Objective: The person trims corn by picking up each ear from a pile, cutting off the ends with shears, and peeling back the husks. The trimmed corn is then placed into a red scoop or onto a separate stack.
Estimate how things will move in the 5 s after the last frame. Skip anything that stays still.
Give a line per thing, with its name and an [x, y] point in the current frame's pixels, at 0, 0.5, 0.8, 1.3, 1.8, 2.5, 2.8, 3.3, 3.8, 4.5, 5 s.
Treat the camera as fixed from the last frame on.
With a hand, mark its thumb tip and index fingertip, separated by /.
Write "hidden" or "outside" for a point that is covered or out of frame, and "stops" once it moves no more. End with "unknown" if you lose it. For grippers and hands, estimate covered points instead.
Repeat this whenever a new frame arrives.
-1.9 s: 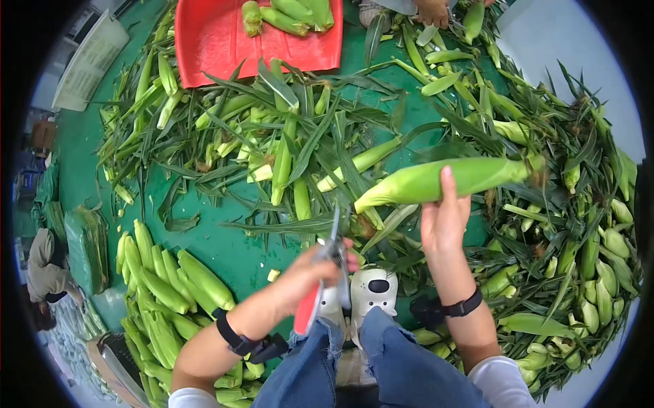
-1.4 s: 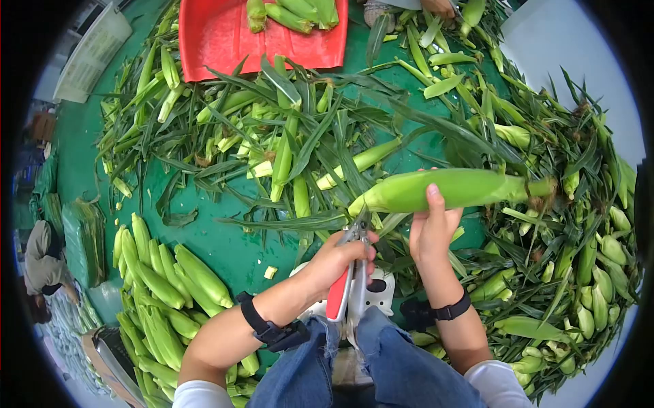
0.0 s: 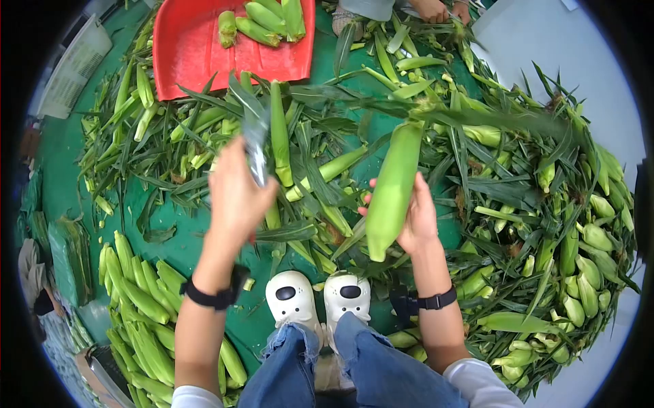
red-handled pruning shears: [255, 158] [290, 219] [296, 238] [264, 205] [299, 220] [285, 214] [288, 213] [283, 244] [157, 345] [192, 276] [276, 205]
green ear of corn: [394, 189] [357, 215] [349, 218] [358, 220] [340, 239] [337, 223] [346, 224] [312, 207] [123, 318] hidden hidden
green ear of corn: hidden hidden hidden hidden hidden hidden hidden hidden hidden [381, 168] [394, 192]
left hand: [272, 183]/[254, 147] [298, 235]/[298, 199] [297, 255]/[304, 216] [273, 220]/[268, 202] [320, 237]/[298, 200] [301, 218]/[299, 185] [302, 221]/[302, 185] [313, 259]/[291, 216] [166, 341]/[153, 332] [225, 302]/[196, 258] [301, 223]/[293, 194]
right hand: [420, 173]/[387, 166] [362, 231]/[370, 195] [368, 244]/[368, 205] [367, 251]/[374, 207] [334, 266]/[351, 224] [319, 263]/[339, 216] [322, 267]/[334, 217] [399, 211]/[385, 190] [530, 184]/[527, 169] [340, 283]/[328, 279] [397, 187]/[391, 178]

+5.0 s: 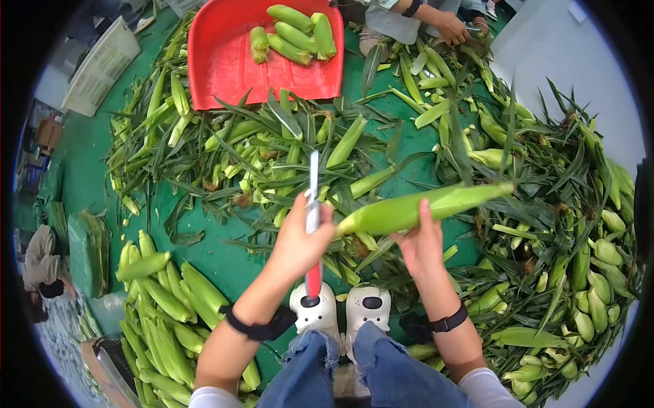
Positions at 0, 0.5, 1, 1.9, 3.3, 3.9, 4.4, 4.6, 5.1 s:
red-handled pruning shears: [313, 216] [350, 272] [346, 253] [363, 270] [331, 228] [317, 209] [334, 239] [339, 232] [331, 240]
green ear of corn: [419, 209] [439, 217] [411, 219] [395, 240] [379, 233] [388, 271] [374, 257] [365, 256] [369, 240]
left hand: [336, 234]/[328, 207] [366, 264]/[370, 250] [352, 273]/[353, 241] [370, 289]/[363, 239] [324, 240]/[315, 223] [325, 226]/[323, 199] [353, 254]/[343, 222] [341, 245]/[338, 218] [347, 240]/[343, 213]
right hand: [422, 204]/[417, 196] [416, 221]/[443, 202] [403, 235]/[411, 209] [413, 233]/[393, 225] [387, 254]/[396, 222] [396, 275]/[381, 251] [356, 284]/[374, 240] [351, 282]/[372, 240] [367, 252]/[389, 231]

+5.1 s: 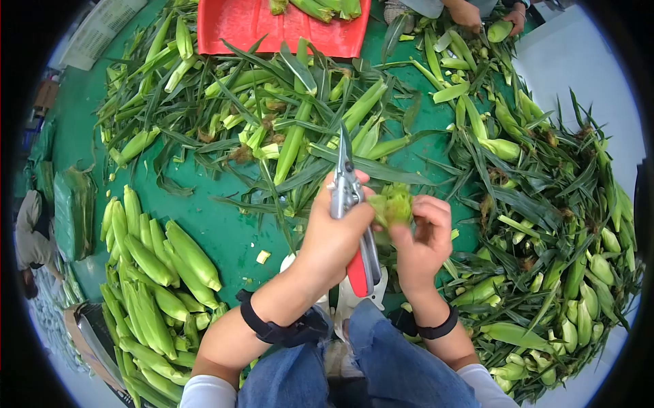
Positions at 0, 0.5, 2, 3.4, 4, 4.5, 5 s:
red-handled pruning shears: [348, 204] [340, 205] hidden [314, 213] [300, 140] [362, 248] [383, 202]
green ear of corn: hidden hidden hidden [343, 198] [352, 134] [452, 186] [452, 167]
left hand: [368, 206]/[365, 174] [348, 197]/[354, 174] [146, 306]/[117, 289] [320, 186]/[347, 188] [340, 170]/[331, 122] [372, 251]/[381, 225] [385, 226]/[384, 189]
right hand: [390, 223]/[415, 202] [432, 183]/[423, 179] [529, 228]/[517, 223] [344, 288]/[353, 280] [389, 189]/[395, 152] [445, 177]/[457, 170] [451, 170]/[452, 162]

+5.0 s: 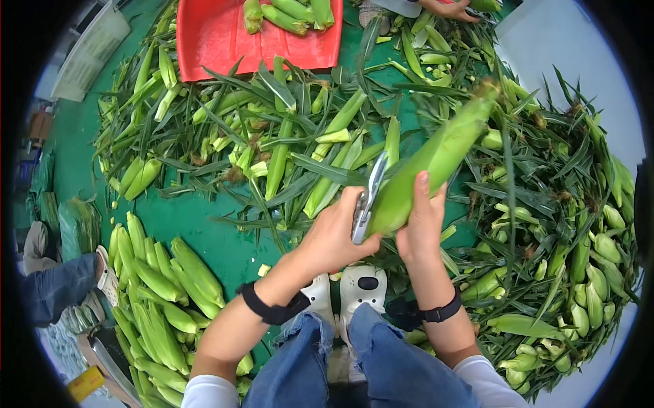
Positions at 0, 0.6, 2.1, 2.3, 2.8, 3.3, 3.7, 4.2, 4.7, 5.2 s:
red-handled pruning shears: [364, 209] [289, 162] [295, 166] [323, 196] [312, 210] [316, 211] [283, 246] [212, 300] [174, 330] [133, 334]
green ear of corn: [429, 166] [424, 187] [385, 229] [371, 231] [359, 224] [372, 220] [301, 207] [224, 278] [187, 315] [137, 323]
left hand: [368, 232]/[363, 196] [296, 190]/[281, 149] [319, 181]/[314, 148] [346, 211]/[334, 175] [323, 214]/[328, 185] [320, 211]/[328, 180] [303, 232]/[285, 201] [163, 263]/[171, 261] [164, 301]/[169, 297] [121, 310]/[128, 314]
right hand: [426, 170]/[431, 160] [440, 176]/[411, 181] [396, 236]/[380, 217] [373, 253]/[376, 214] [371, 252]/[376, 208] [387, 222]/[356, 205] [347, 250]/[348, 209] [367, 376]/[350, 367] [486, 211]/[484, 203] [512, 195]/[513, 200]

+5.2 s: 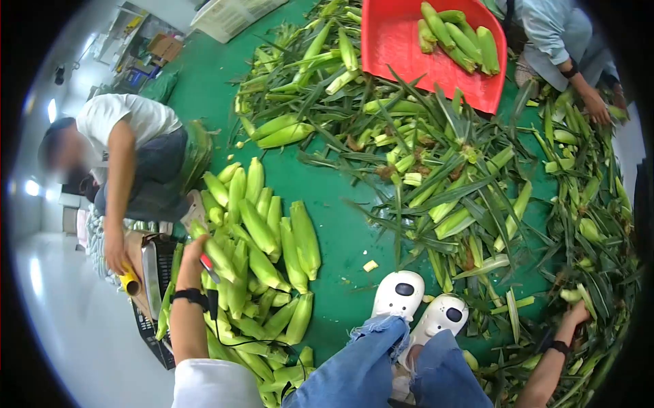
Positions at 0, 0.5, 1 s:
red-handled pruning shears: [204, 260] [374, 252] [464, 274]
green ear of corn: [577, 296] [542, 243] [555, 249]
left hand: [207, 234]/[210, 241] [377, 271]/[391, 237] [481, 275]/[484, 265]
right hand: [585, 290]/[583, 296] [543, 247]/[542, 229] [542, 252]/[555, 231]

